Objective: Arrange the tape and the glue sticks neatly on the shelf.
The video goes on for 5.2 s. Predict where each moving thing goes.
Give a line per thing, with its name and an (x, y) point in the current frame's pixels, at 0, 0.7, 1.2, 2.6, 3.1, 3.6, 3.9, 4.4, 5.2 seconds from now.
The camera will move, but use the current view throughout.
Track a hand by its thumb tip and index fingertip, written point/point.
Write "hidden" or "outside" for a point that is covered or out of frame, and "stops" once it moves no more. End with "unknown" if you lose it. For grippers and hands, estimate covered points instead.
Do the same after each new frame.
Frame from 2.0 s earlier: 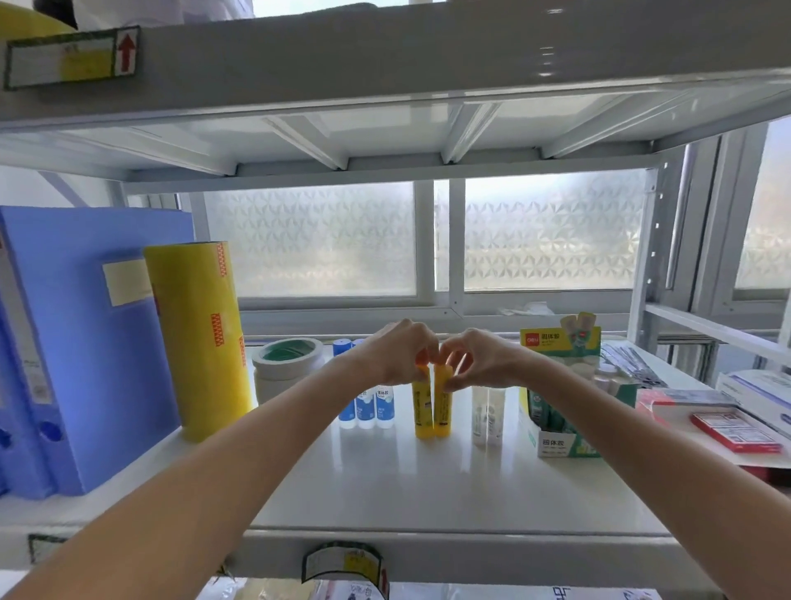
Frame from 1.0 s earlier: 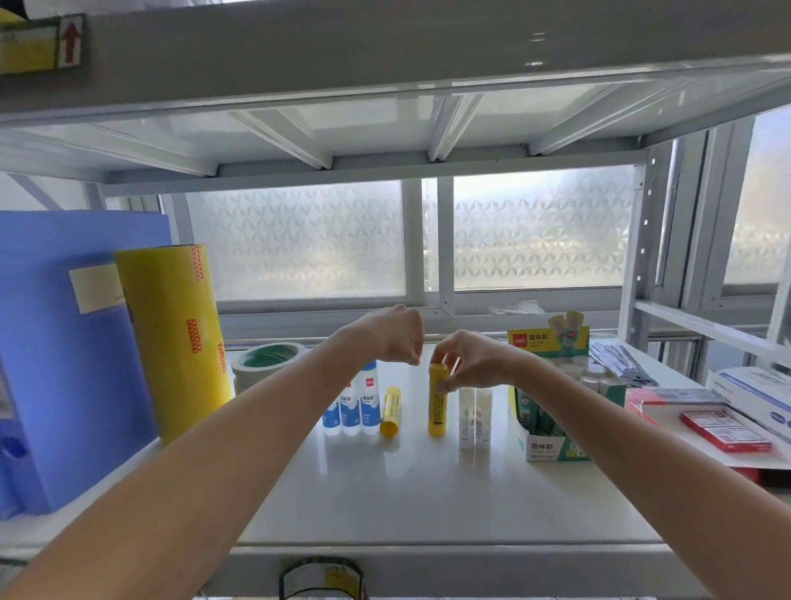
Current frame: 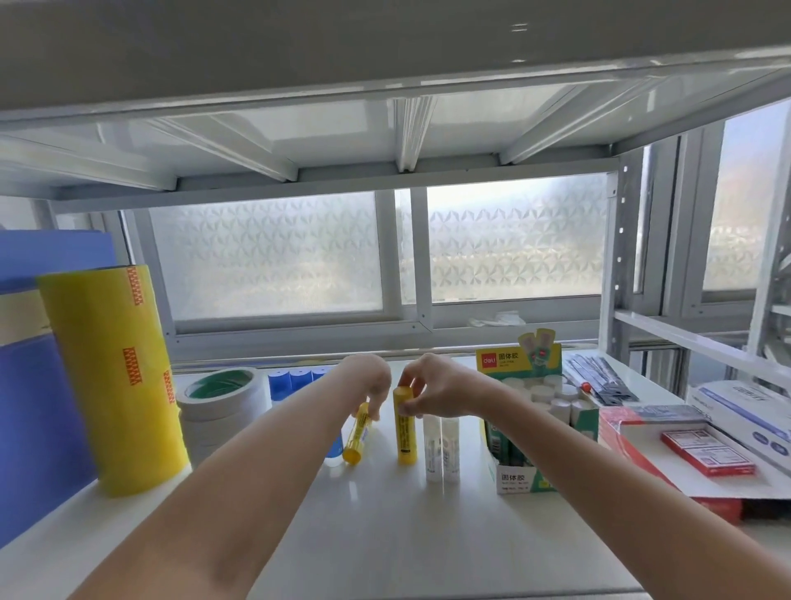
yellow glue stick: (405, 426) (394, 429) (387, 428) (378, 426) stops
small white glue stick: (433, 449) (433, 449) (433, 449) (433, 449) (433, 449) (418, 418) (409, 424) (411, 427) (404, 430)
small white glue stick: (451, 449) (451, 449) (451, 449) (451, 449) (451, 449) (439, 419) (431, 425) (434, 428) (421, 428)
left hand: (373, 420)/(366, 404) (372, 401)/(380, 390) (378, 399)/(384, 389) (374, 405)/(370, 394) (441, 421)/(436, 394) (415, 402)/(427, 387) (407, 408)/(418, 394) (417, 406)/(421, 390) (410, 404)/(410, 391)
right hand: (397, 407)/(398, 395) (388, 414)/(390, 400) (388, 408)/(389, 393) (367, 411)/(377, 390) (446, 432)/(441, 402) (437, 409)/(425, 390) (430, 414)/(416, 397) (429, 410)/(421, 395) (416, 405)/(410, 376)

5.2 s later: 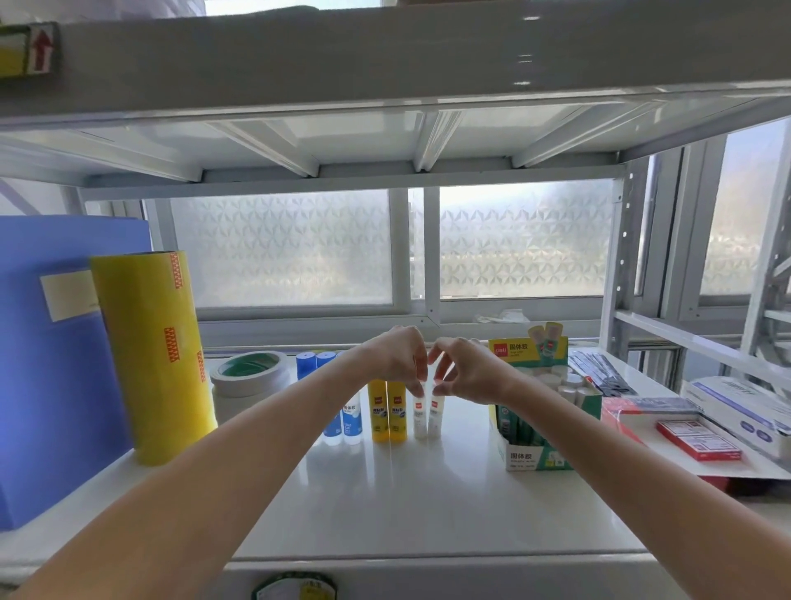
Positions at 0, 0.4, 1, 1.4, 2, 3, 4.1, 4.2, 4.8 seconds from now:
green and yellow display box of glue sticks: (540, 403) (540, 403) (540, 403) (540, 403) (540, 403) (540, 405) (514, 396) stops
left hand: (425, 389)/(425, 377) (426, 389)/(426, 377) (425, 387)/(428, 373) (425, 383)/(428, 370) (425, 385)/(424, 375) (520, 476)/(506, 443) (516, 411)/(506, 415) (515, 409)/(505, 412) (504, 413)/(505, 413)
right hand: (432, 389)/(426, 363) (426, 390)/(418, 358) (431, 388)/(422, 358) (429, 386)/(421, 362) (430, 387)/(419, 367) (576, 443)/(578, 411) (530, 430)/(540, 397) stops

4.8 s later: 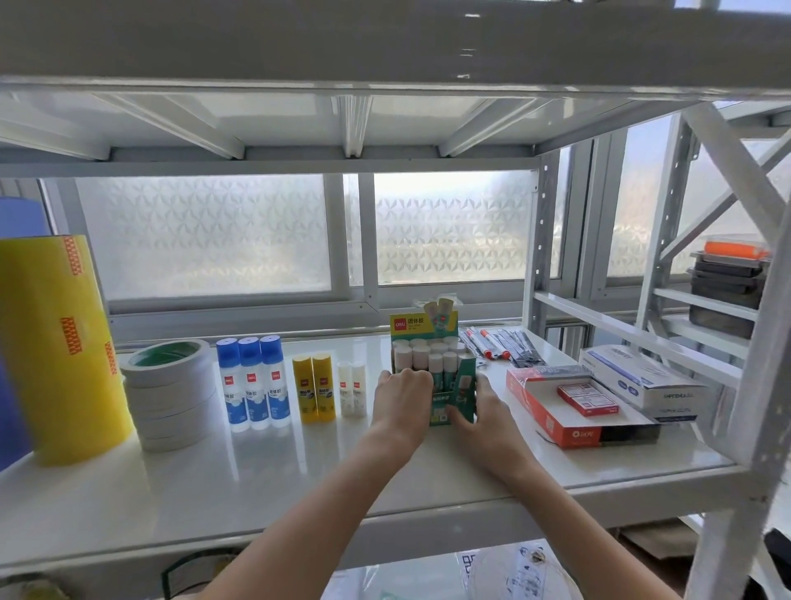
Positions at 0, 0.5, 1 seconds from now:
left hand: (423, 387)/(426, 387) (423, 381)/(423, 383) (411, 410)/(420, 393)

